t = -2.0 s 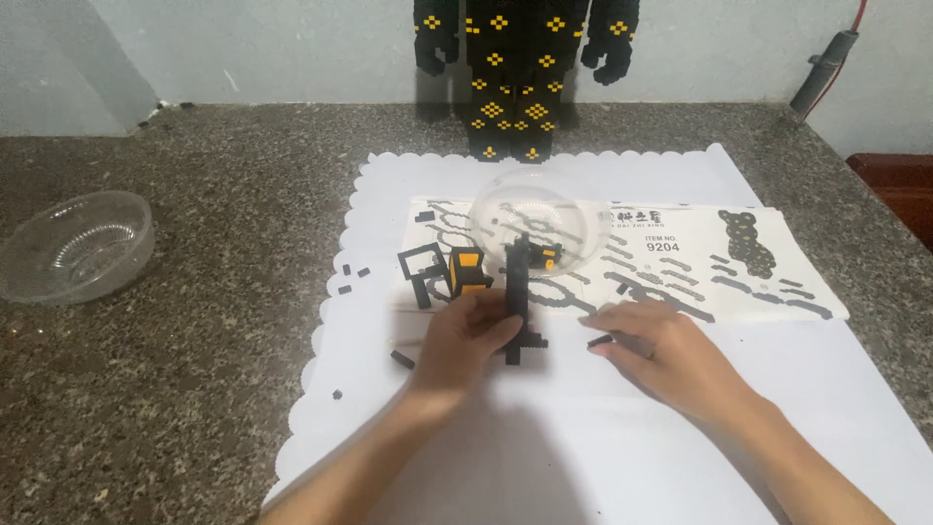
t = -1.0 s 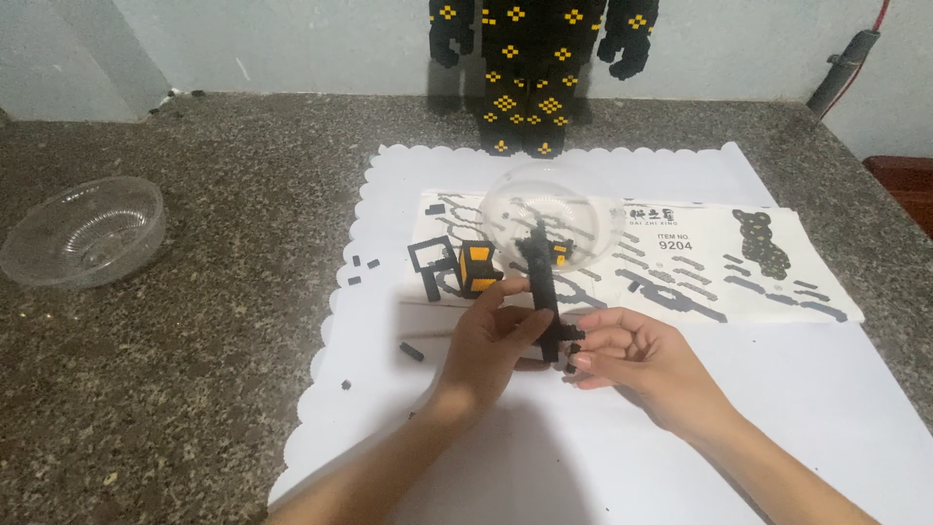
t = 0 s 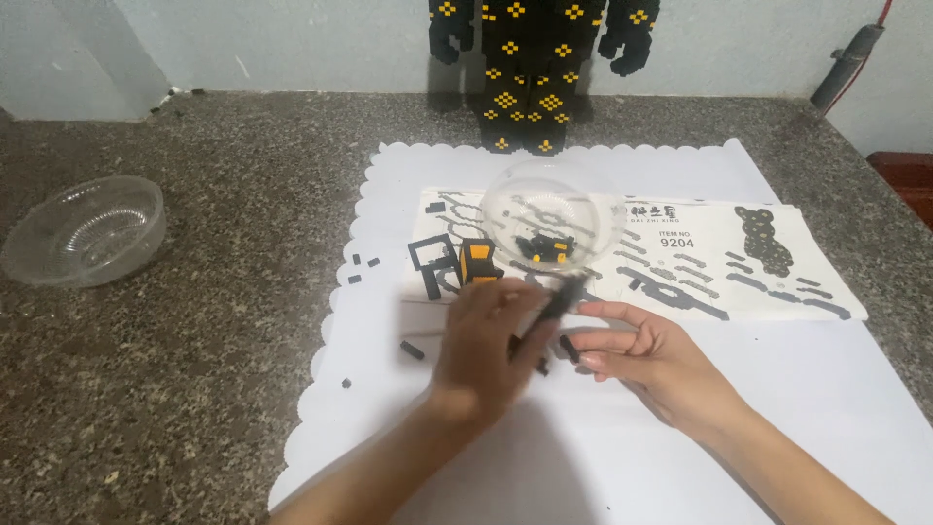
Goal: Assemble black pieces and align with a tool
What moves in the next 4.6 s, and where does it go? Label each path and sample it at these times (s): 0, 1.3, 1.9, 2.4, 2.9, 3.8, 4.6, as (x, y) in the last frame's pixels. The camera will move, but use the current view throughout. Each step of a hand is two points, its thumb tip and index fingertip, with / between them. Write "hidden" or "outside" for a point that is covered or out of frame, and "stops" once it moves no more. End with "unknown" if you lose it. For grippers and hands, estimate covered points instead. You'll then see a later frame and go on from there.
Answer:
long black cross-shaped brick assembly: (550, 316) (556, 348) (565, 336) (566, 346) (575, 327) (561, 352) (558, 332)
left hand: (550, 322)/(546, 295) (564, 343)/(557, 373) (541, 369)/(556, 386) (546, 355)/(579, 332) (575, 354)/(590, 340) (526, 298)/(531, 290) (518, 301)/(514, 283)
right hand: (591, 358)/(576, 310) (577, 362)/(567, 322) (581, 389)/(568, 337) (589, 343)/(576, 323) (592, 365)/(581, 327) (577, 355)/(574, 321) (572, 361)/(559, 349)

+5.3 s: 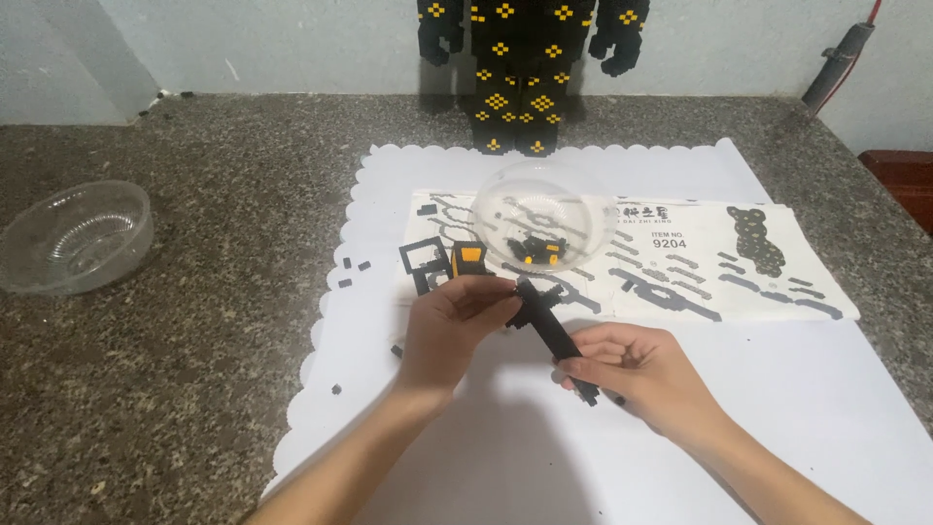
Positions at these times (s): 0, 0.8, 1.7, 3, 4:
right hand: (562, 367)/(555, 361) (561, 374)/(567, 384) (562, 376)/(555, 374) (557, 384)/(550, 389) (557, 374)/(547, 369)

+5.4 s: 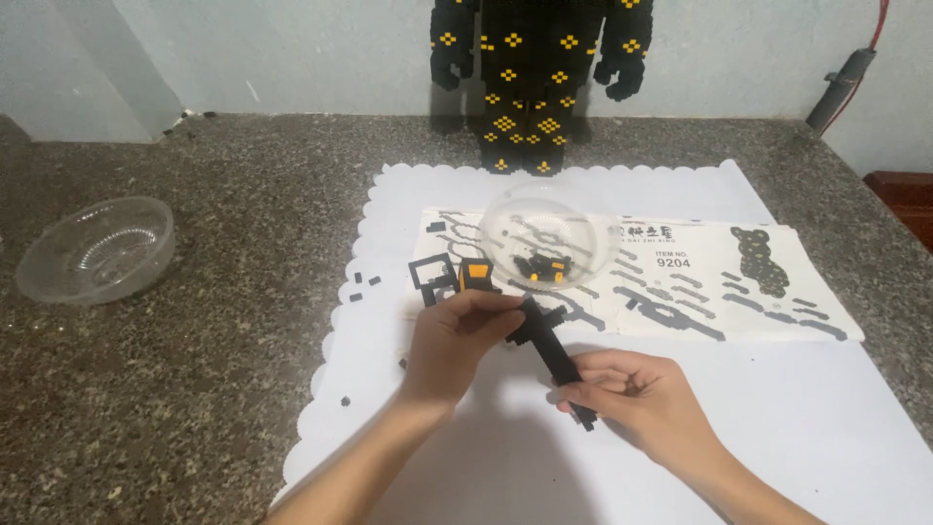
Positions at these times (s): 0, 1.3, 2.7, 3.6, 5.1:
right hand: (561, 391)/(551, 384) (564, 383)/(553, 379) (573, 381)/(560, 358) stops

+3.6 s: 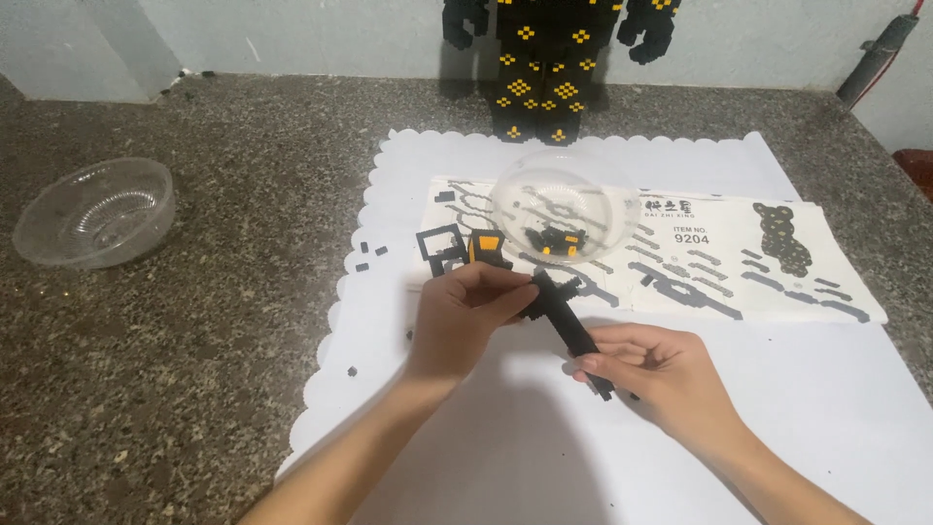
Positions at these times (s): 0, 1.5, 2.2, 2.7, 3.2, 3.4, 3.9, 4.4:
long black cross-shaped brick assembly: (570, 328) (569, 328) (568, 329) (569, 329) (568, 330) (568, 330) (568, 337) (596, 348)
left hand: (531, 293)/(526, 287) (529, 292)/(527, 286) (530, 294)/(532, 285) (529, 293)/(527, 285) (532, 292)/(540, 279) (534, 295)/(538, 278) (530, 298)/(543, 280) (513, 315)/(520, 302)
right hand: (585, 360)/(570, 339) (584, 364)/(570, 343) (581, 365)/(566, 346) (582, 365)/(569, 345) (583, 365)/(566, 346) (580, 368)/(565, 348) (581, 372)/(570, 328) (614, 336)/(596, 323)

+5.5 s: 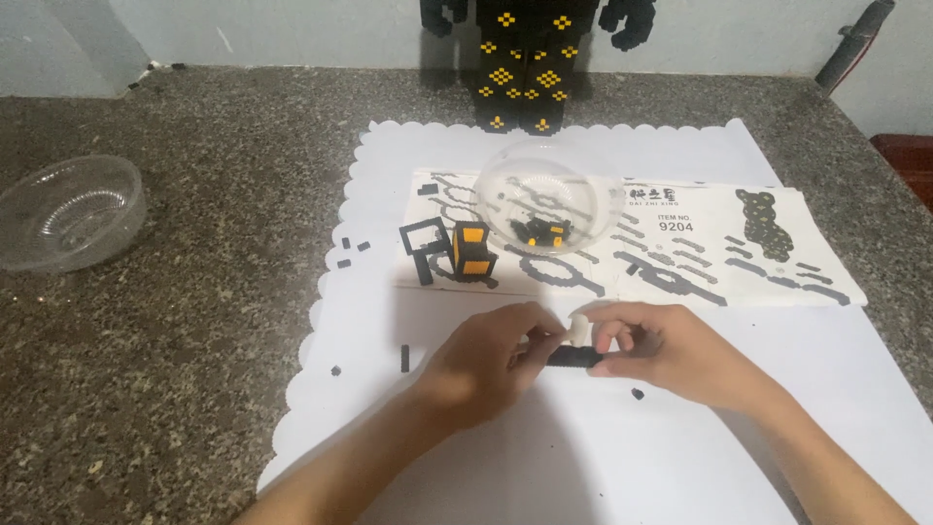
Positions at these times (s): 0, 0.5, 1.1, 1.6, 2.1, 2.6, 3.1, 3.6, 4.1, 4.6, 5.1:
long black cross-shaped brick assembly: (561, 356) (562, 357) (544, 358) (539, 354) stops
small white plastic hammer: (570, 334) (560, 346) (552, 337) (533, 333) (522, 331) (498, 337) (491, 324) (492, 342) (499, 339) (501, 326) (487, 340)
left hand: (557, 341)/(563, 333) (546, 348)/(549, 368) (540, 334)/(545, 344) (520, 331)/(519, 336) (513, 342)/(516, 333) (489, 343)/(491, 334) (473, 329)/(479, 319) (481, 351)/(481, 338) (491, 348)/(491, 337) (490, 335)/(493, 323) (474, 354)/(478, 338)

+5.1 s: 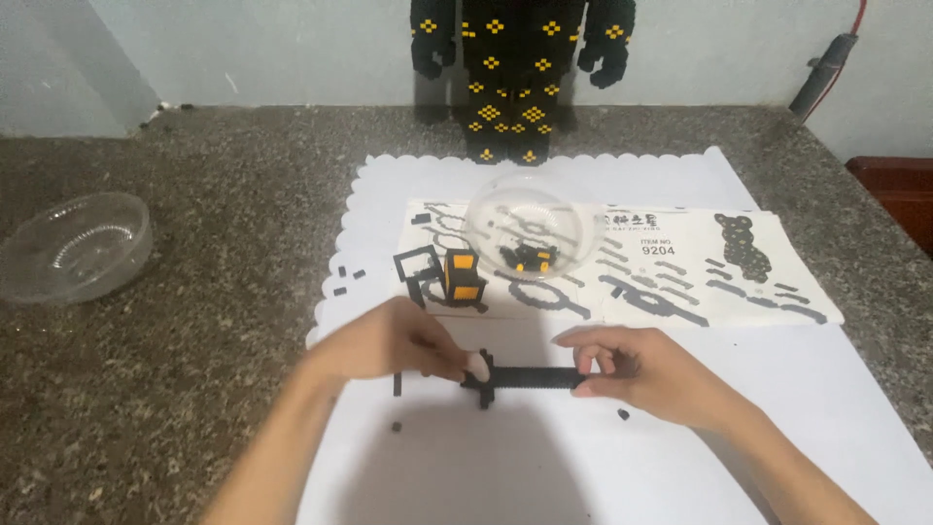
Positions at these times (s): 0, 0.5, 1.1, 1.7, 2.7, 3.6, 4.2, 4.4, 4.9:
small white plastic hammer: (474, 365) (462, 363) (469, 378) (481, 375) (500, 369) (481, 363) (489, 377) stops
left hand: (460, 379)/(465, 364) (451, 373)/(457, 362) (453, 385)/(457, 375) (466, 385)/(471, 374) (488, 381)/(492, 368) (475, 376)/(475, 359) (468, 382)/(480, 370) (472, 384)/(485, 375) (483, 394)/(489, 380)

